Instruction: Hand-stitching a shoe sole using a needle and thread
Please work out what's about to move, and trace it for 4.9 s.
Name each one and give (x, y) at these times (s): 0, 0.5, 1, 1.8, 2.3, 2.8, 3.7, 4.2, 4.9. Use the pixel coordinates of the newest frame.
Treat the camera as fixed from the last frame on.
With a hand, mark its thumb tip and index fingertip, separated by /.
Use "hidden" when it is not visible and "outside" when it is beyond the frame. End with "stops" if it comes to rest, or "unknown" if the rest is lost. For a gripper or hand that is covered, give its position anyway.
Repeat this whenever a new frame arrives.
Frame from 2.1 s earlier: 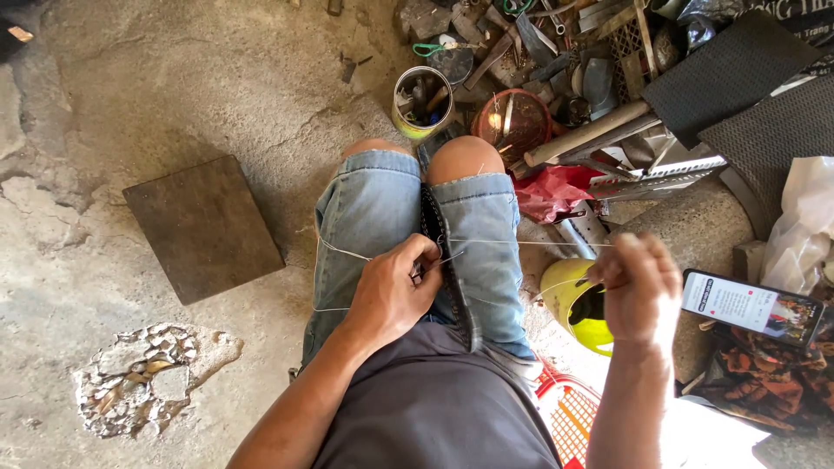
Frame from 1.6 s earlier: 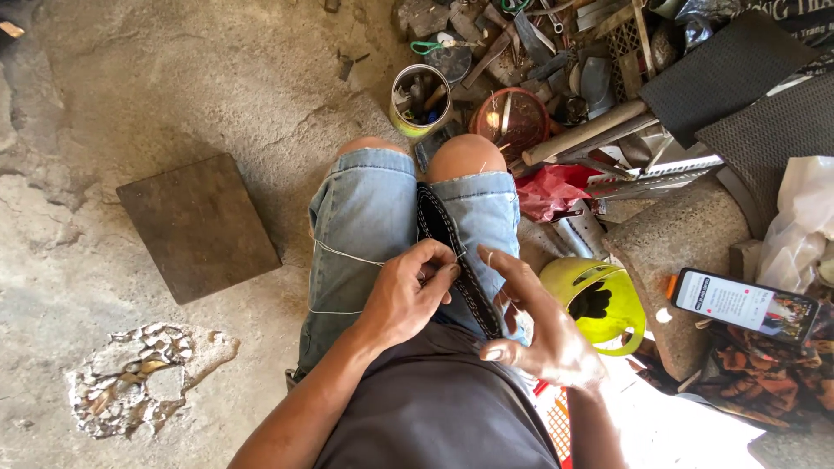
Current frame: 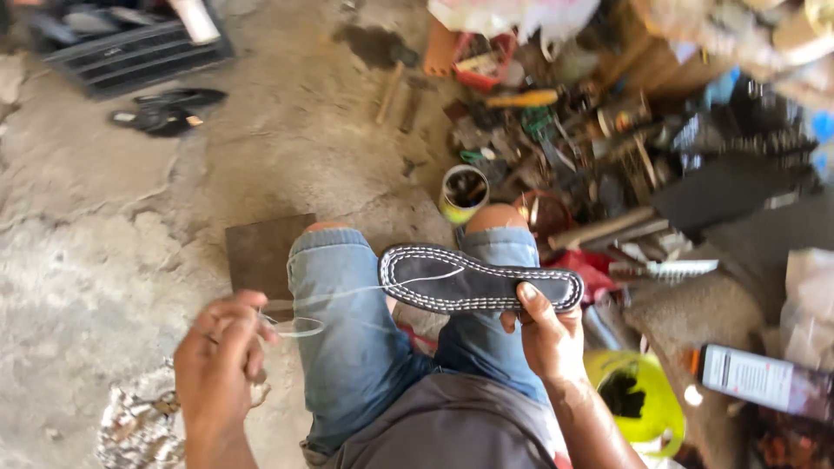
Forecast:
black shoe sole with white stitching: (477, 281) (476, 306) (511, 322) (479, 269) (494, 274) (495, 277) (487, 275) (458, 263) (452, 286)
stitching awl needle with wooden handle: (258, 317) (242, 334) (300, 315) (354, 277) (470, 265) (469, 256) (464, 251) (448, 257) (444, 263)
white thread: (352, 292) (365, 322) (403, 311) (389, 305) (452, 263) (456, 258) (456, 249) (419, 291) (479, 261)
left hand: (254, 319)/(260, 314) (274, 324)/(271, 304) (299, 330)/(299, 310) (352, 307)/(355, 279) (451, 282)/(470, 265) (448, 273)/(468, 257) (440, 268)/(461, 253) (428, 277)/(451, 253) (426, 274)/(442, 266)
right hand: (527, 287)/(529, 299) (532, 320)/(534, 305) (561, 349)/(560, 351) (504, 271)/(500, 286) (511, 276)/(499, 286) (513, 277)/(502, 287) (495, 287)/(494, 277) (460, 283)/(468, 256) (515, 259)/(515, 248)

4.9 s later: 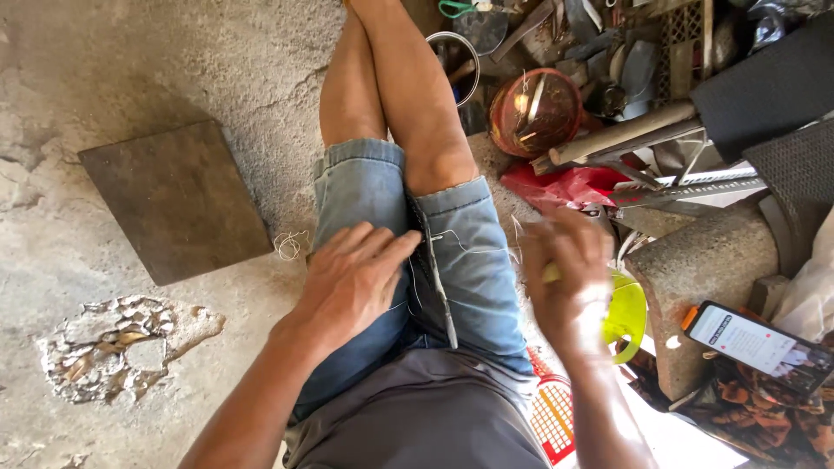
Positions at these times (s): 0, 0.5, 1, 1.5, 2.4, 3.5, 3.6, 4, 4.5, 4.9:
black shoe sole with white stitching: (435, 274) (428, 260) (427, 262) (406, 268) (457, 245) (462, 243) (464, 242) (465, 238) (460, 242) (453, 251)
stitching awl needle with wooden handle: (425, 238) (418, 233) (411, 237) (349, 299) (407, 238) (434, 248) (444, 238) (229, 324) (98, 358) (433, 270)
white thread: (476, 249) (409, 285) (425, 240) (373, 247) (413, 229) (328, 281) (330, 280) (352, 266) (352, 252) (342, 260)
left hand: (400, 256)/(422, 242) (402, 245)/(416, 236) (413, 247)/(407, 242) (372, 281)/(319, 292) (410, 245)/(397, 240) (427, 234)/(426, 225) (433, 234)/(433, 228) (265, 325)/(262, 304) (116, 344)/(87, 338) (421, 258)/(415, 234)
right hand: (525, 240)/(527, 227) (464, 279)/(454, 283) (437, 255)/(433, 227) (440, 267)/(449, 250) (479, 265)/(474, 255) (482, 258)/(498, 293) (483, 256)/(495, 292) (495, 256)/(509, 288) (489, 264)/(501, 294) (463, 280)/(487, 294)

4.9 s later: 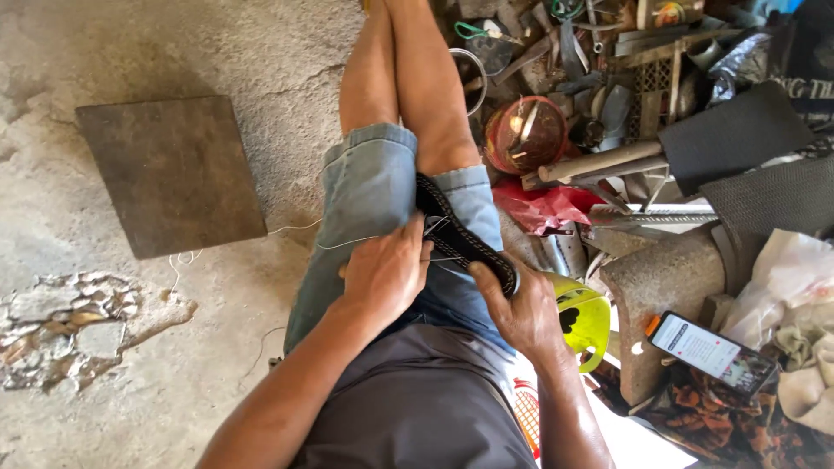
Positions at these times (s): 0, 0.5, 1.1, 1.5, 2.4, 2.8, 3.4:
black shoe sole with white stitching: (463, 238) (448, 245) (452, 243) (463, 239) (489, 229) stops
stitching awl needle with wooden handle: (435, 259) (439, 273) (443, 266) (454, 265) (453, 245) (472, 233) (477, 228)
white thread: (349, 242) (486, 233) (354, 246) (351, 246) (352, 257) (348, 254) (351, 262)
left hand: (425, 247)/(420, 224) (427, 261)/(427, 257) (429, 261)/(439, 237) (440, 259)/(450, 234) (434, 268)/(452, 244) (444, 259)/(474, 233) (447, 255)/(479, 231)
right hand: (471, 265)/(489, 281) (552, 245)/(560, 235) (538, 252)/(525, 267) (498, 266)/(475, 237) (505, 243)/(496, 249) (516, 238)/(506, 238) (514, 236)/(507, 242)

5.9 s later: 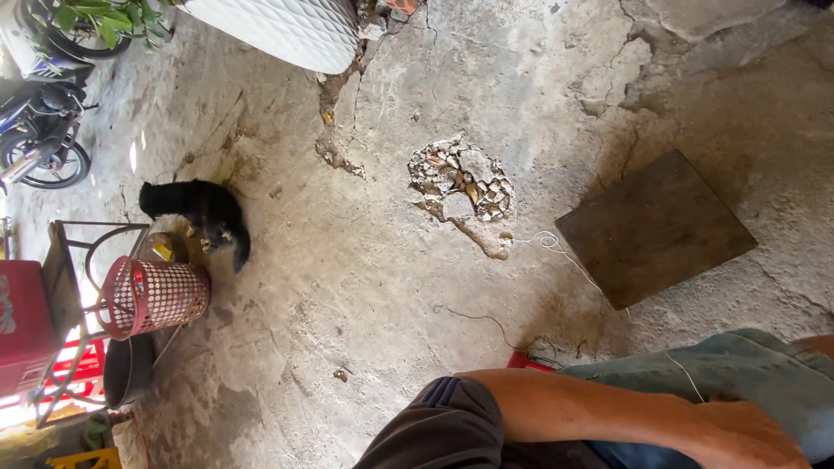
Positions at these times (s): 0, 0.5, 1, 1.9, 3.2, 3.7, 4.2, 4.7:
white thread: (573, 261) (573, 261) (699, 438) (690, 455) hidden hidden (564, 298) (625, 371)
left hand: outside outside outside/(674, 420) outside unknown

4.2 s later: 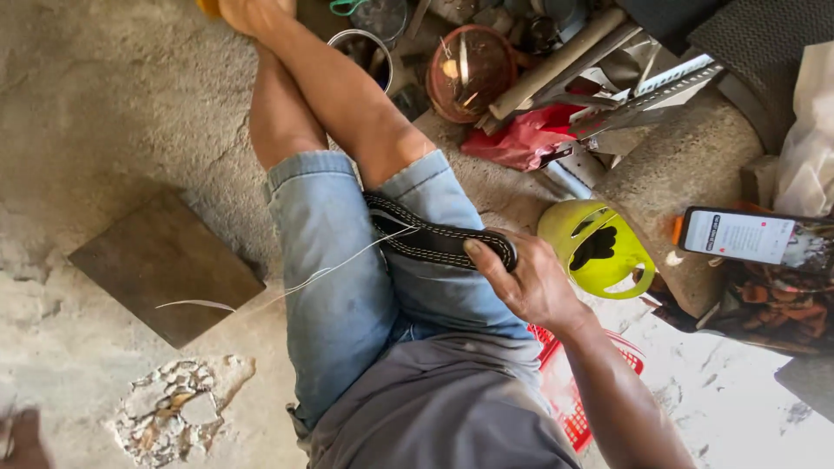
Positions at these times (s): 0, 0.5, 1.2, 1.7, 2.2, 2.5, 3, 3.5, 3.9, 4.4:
black shoe sole with white stitching: (438, 238) (435, 258) (437, 254) (435, 247) (469, 328) (536, 371) (551, 405) (554, 288) (542, 293) (534, 286)
stitching awl needle with wooden handle: hidden (401, 291) (424, 291) (432, 279) (375, 352) (385, 376) (404, 418) (478, 350) (526, 306) (530, 287)
white thread: (319, 274) (340, 273) (353, 274) (352, 257) (450, 239) (400, 235) (445, 251) (357, 306) (443, 271) (445, 282)
left hand: (45, 385)/(21, 385) (392, 272)/(393, 270) (412, 269)/(419, 250) (419, 264)/(422, 244) (370, 377)/(367, 349) (296, 441)/(299, 398) (428, 428)/(411, 373) (337, 360)/(342, 316) (479, 328)/(524, 302) (490, 317)/(528, 286)
right hand: (471, 246)/(496, 266) (509, 301)/(508, 249) (489, 297)/(461, 255) (465, 306)/(462, 256) (520, 360)/(499, 371) (599, 418)/(567, 398) (614, 445)/(576, 429) (601, 314)/(575, 307) (586, 316)/(556, 326) (579, 313)/(575, 297)

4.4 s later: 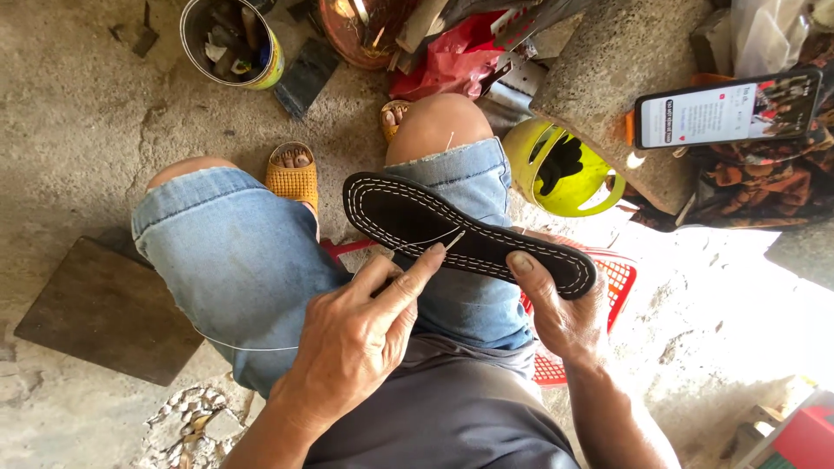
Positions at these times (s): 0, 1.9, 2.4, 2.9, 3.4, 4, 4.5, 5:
black shoe sole with white stitching: (467, 237) hidden hidden hidden (353, 282) (341, 305) (406, 270) (408, 257)
stitching awl needle with wooden handle: (446, 248) hidden hidden hidden (290, 303) (288, 301) (353, 287) (408, 276)
white thread: (404, 246) hidden hidden hidden (309, 269) (300, 264) (275, 326) (269, 310)
right hand: (516, 255)/(512, 238) outside unknown

